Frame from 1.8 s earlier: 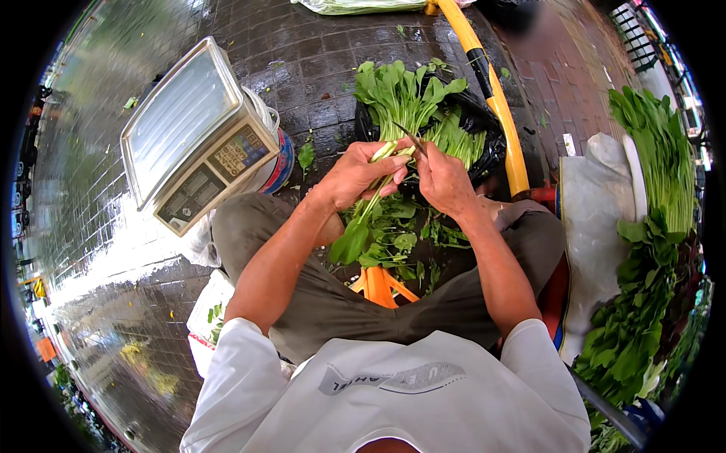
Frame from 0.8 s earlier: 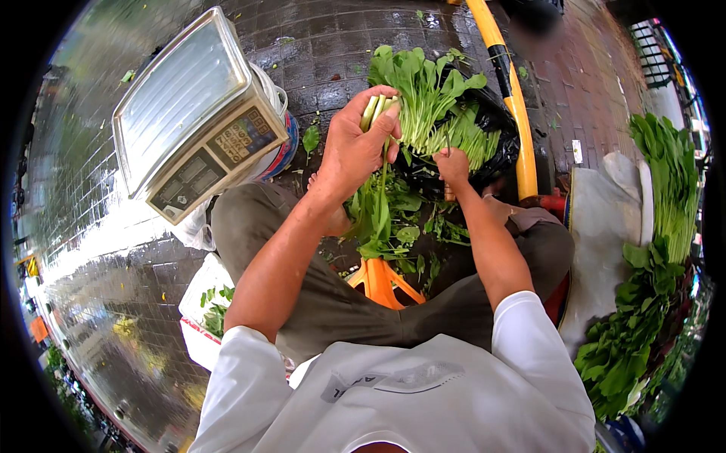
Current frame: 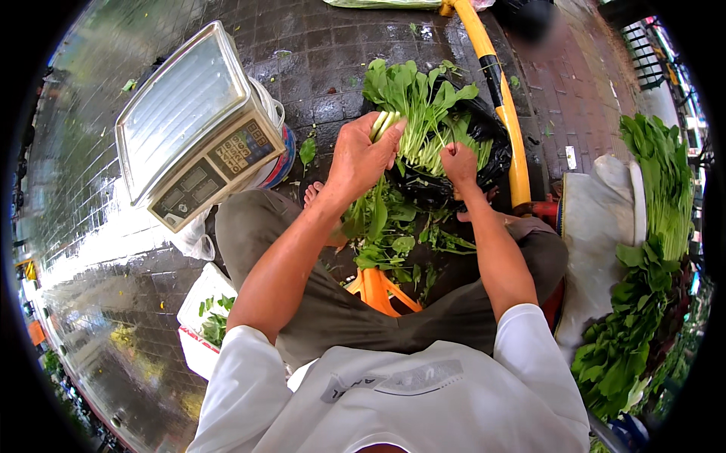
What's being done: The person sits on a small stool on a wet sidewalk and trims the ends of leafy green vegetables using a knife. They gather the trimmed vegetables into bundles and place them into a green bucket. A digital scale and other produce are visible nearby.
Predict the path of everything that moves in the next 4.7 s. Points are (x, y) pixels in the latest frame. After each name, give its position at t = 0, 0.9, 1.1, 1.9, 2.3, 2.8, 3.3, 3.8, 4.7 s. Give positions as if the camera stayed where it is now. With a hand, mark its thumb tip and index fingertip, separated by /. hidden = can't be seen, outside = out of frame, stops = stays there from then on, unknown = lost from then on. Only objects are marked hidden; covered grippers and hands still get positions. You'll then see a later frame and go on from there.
curved knife with wooden handle: (456, 159) (458, 149) (459, 152) (440, 167) (434, 167) (473, 154) (471, 154) (460, 150) (439, 163)
bunch of leafy greens: (375, 179) (392, 189) (396, 196) (378, 183) (380, 183) (375, 183) (380, 183) (391, 193) (391, 197)
left hand: (403, 122)/(398, 140) (420, 148)/(418, 157) (421, 151)/(426, 163) (397, 129)/(398, 143) (398, 130)/(399, 145) (401, 126)/(395, 140) (409, 134)/(409, 139) (422, 153)/(428, 163) (415, 151)/(425, 152)
right hand: (445, 150)/(448, 152) (434, 151)/(436, 155) (434, 148)/(431, 150) (429, 156)/(429, 162) (425, 156)/(425, 162) (461, 143)/(464, 147) (442, 161)/(446, 157) (432, 150)/(430, 145) (429, 166)/(430, 169)

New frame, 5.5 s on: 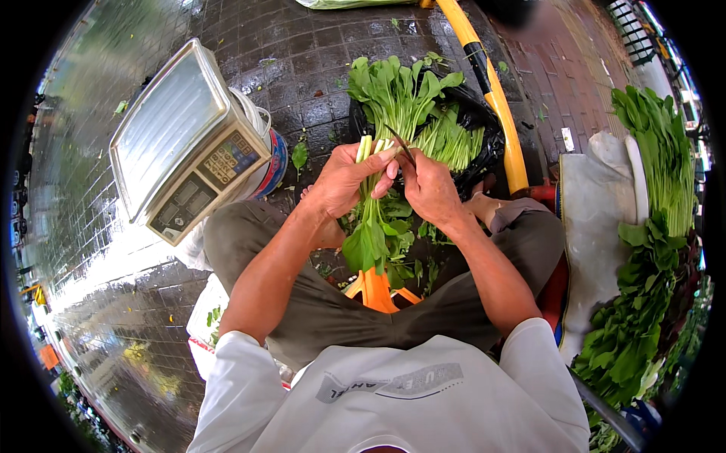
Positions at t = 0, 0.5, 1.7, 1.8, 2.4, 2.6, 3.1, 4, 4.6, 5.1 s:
curved knife with wooden handle: (411, 160) (410, 194) (439, 141) (442, 139) (469, 150) (443, 155) (440, 149) (410, 160) (439, 138) (475, 142)
bunch of leafy greens: (369, 200) (348, 179) (354, 172) (354, 172) (365, 183) (372, 191) (381, 199) (343, 170) (358, 167) (368, 182)
left hand: (389, 151)/(402, 148) (360, 125)/(366, 127) (363, 114)/(369, 121) (362, 113)/(368, 122) (390, 131)/(389, 138) (405, 146)/(407, 153) (405, 152)/(410, 165) (356, 117)/(348, 128) (377, 118)/(367, 132) (398, 141)/(395, 130)
right hand: (404, 163)/(402, 155) (402, 182)/(395, 156) (426, 130)/(433, 138) (430, 128)/(436, 135) (448, 156)/(453, 153) (417, 167)/(422, 165) (415, 155)/(417, 154) (395, 148)/(397, 151) (423, 131)/(428, 132) (452, 139)/(454, 136)

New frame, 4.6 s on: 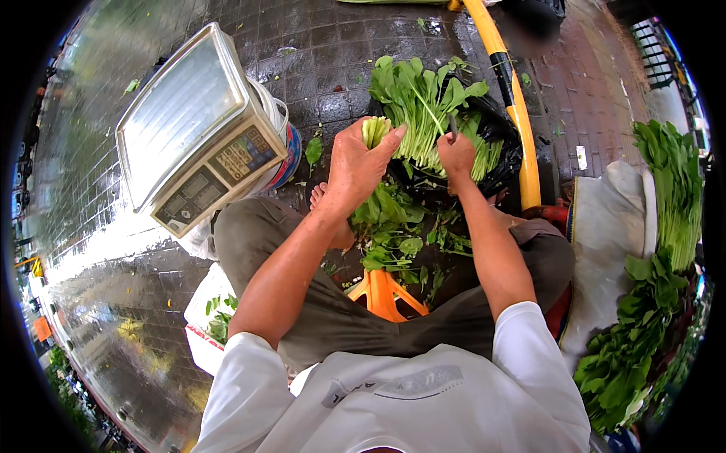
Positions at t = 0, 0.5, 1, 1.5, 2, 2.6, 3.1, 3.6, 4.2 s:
curved knife with wooden handle: (455, 147) (497, 161) (473, 172) (444, 167) (437, 172) (433, 186) (436, 177) (415, 179) (493, 152)
bunch of leafy greens: (377, 177) (386, 193) (389, 207) (386, 214) (382, 219) (367, 191) (363, 188) (372, 187) (378, 190)
left hand: (401, 128)/(389, 141) (420, 153)/(418, 141) (424, 175)/(429, 162) (423, 167)/(430, 160) (419, 171)/(426, 171) (382, 135)/(385, 133) (374, 126)/(376, 130) (387, 126)/(388, 133) (412, 139)/(405, 134)
right hand: (440, 138)/(444, 139) (475, 156)/(476, 153) (449, 164)/(445, 161) (438, 175)/(437, 171) (428, 179)/(426, 165) (428, 184)/(421, 151) (419, 167)/(422, 162) (413, 150)/(414, 159) (475, 142)/(481, 140)

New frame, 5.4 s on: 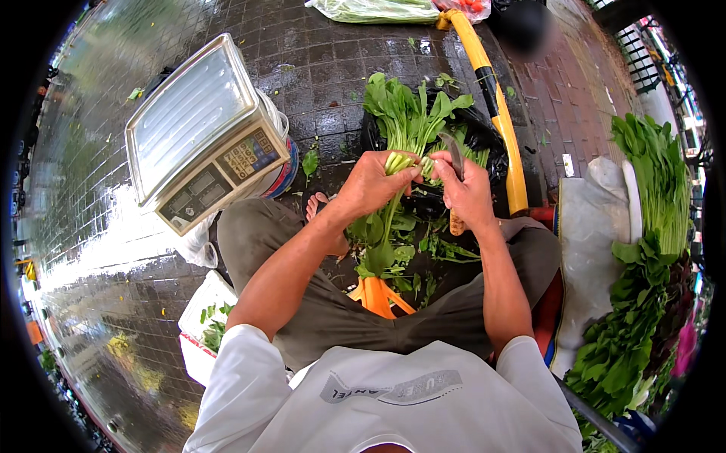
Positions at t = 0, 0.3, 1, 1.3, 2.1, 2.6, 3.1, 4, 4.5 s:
curved knife with wooden handle: (458, 177) (436, 175) (430, 181) (428, 179) (411, 205) (446, 195) (440, 178) hidden hidden
bunch of leafy greens: (386, 206) (382, 207) (378, 218) (376, 215) (355, 189) (367, 191) (389, 191) (423, 165) (507, 202)
left hand: (419, 169)/(421, 162) (418, 169)/(420, 164) (417, 178)/(423, 179) (417, 180)/(424, 179) (373, 133)/(372, 133) (384, 136)/(385, 139) (407, 136)/(411, 141) (428, 120)/(426, 125) (440, 111)/(469, 129)
right hand: (438, 163)/(431, 162) (430, 175)/(427, 174) (423, 182)/(421, 179) (421, 180)/(420, 175) (404, 206)/(401, 192) (440, 177)/(441, 181) (437, 136)/(440, 132) (410, 182)/(431, 156) (495, 215)/(510, 207)

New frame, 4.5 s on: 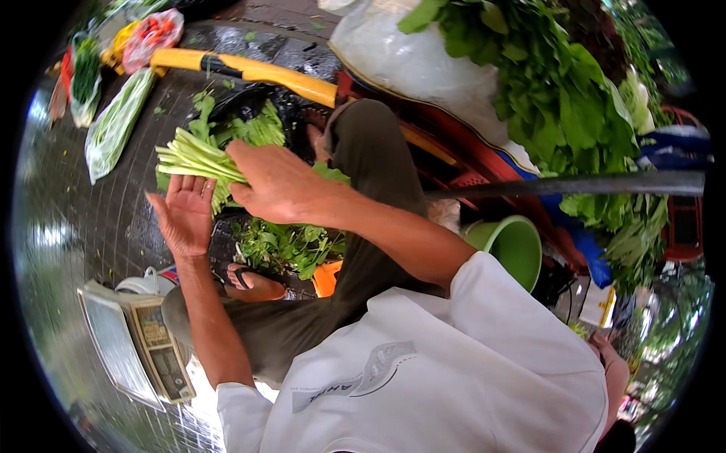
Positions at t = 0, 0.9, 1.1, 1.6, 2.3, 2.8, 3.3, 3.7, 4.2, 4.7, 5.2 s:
bunch of leafy greens: (233, 168) (514, 261) (528, 266) (483, 270) (466, 254) (473, 259) (469, 256) (469, 259) (465, 256) (473, 257) (472, 257)
left hand: (143, 196)/(183, 155) (222, 166)/(237, 163) (243, 177)/(244, 177) (253, 208)/(248, 205) (253, 229)/(246, 228) (261, 218)/(257, 218) (249, 230)/(241, 229) (249, 231)/(243, 230) (238, 241)/(231, 238) (237, 233)/(232, 226) (234, 233)/(229, 225)
right hand: (236, 190)/(243, 164) (512, 269)/(507, 264) (524, 271)/(523, 267) (485, 251)/(493, 244) (465, 248)/(471, 248) (472, 254)/(477, 255) (470, 248)/(480, 247) (462, 246)/(479, 247) (453, 249)/(470, 248) (462, 245)/(484, 241) (443, 252)/(445, 238)

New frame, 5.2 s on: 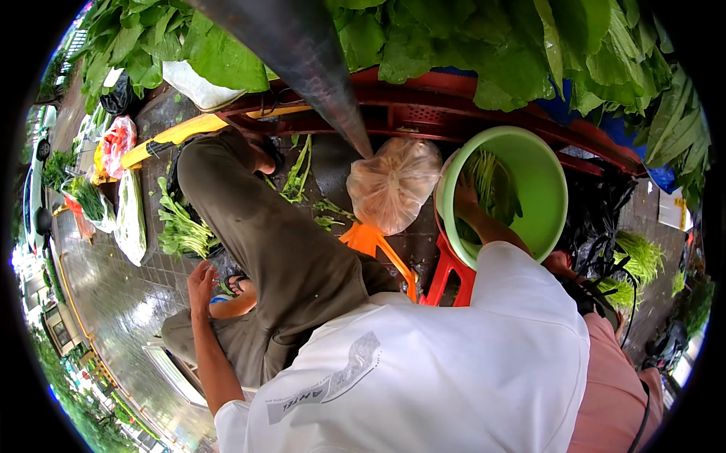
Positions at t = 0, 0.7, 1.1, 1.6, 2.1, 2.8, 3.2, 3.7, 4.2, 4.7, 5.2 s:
thin translucent white plastic bag: hidden hidden hidden (269, 382) (269, 382) (269, 382) (269, 382) (274, 369) (273, 360) (266, 387) (275, 421)
left hand: (210, 269)/(210, 262) (210, 275)/(209, 269) (226, 261)/(223, 257) (209, 248)/(204, 242) (195, 225)/(190, 221) (180, 268)/(177, 268) (228, 379)/(226, 379) (293, 370)/(303, 377) (292, 361)/(301, 361) (286, 398)/(287, 397) (278, 432)/(278, 432)
right hand: (449, 198)/(448, 180) (494, 165)/(501, 163) (411, 152)/(413, 144) (316, 196)/(315, 185) (308, 195)/(308, 183) (203, 212)/(203, 205) (144, 166)/(147, 156) (177, 113)/(180, 111) (169, 130)/(171, 130) (166, 144)/(169, 142) (166, 151)/(170, 150)

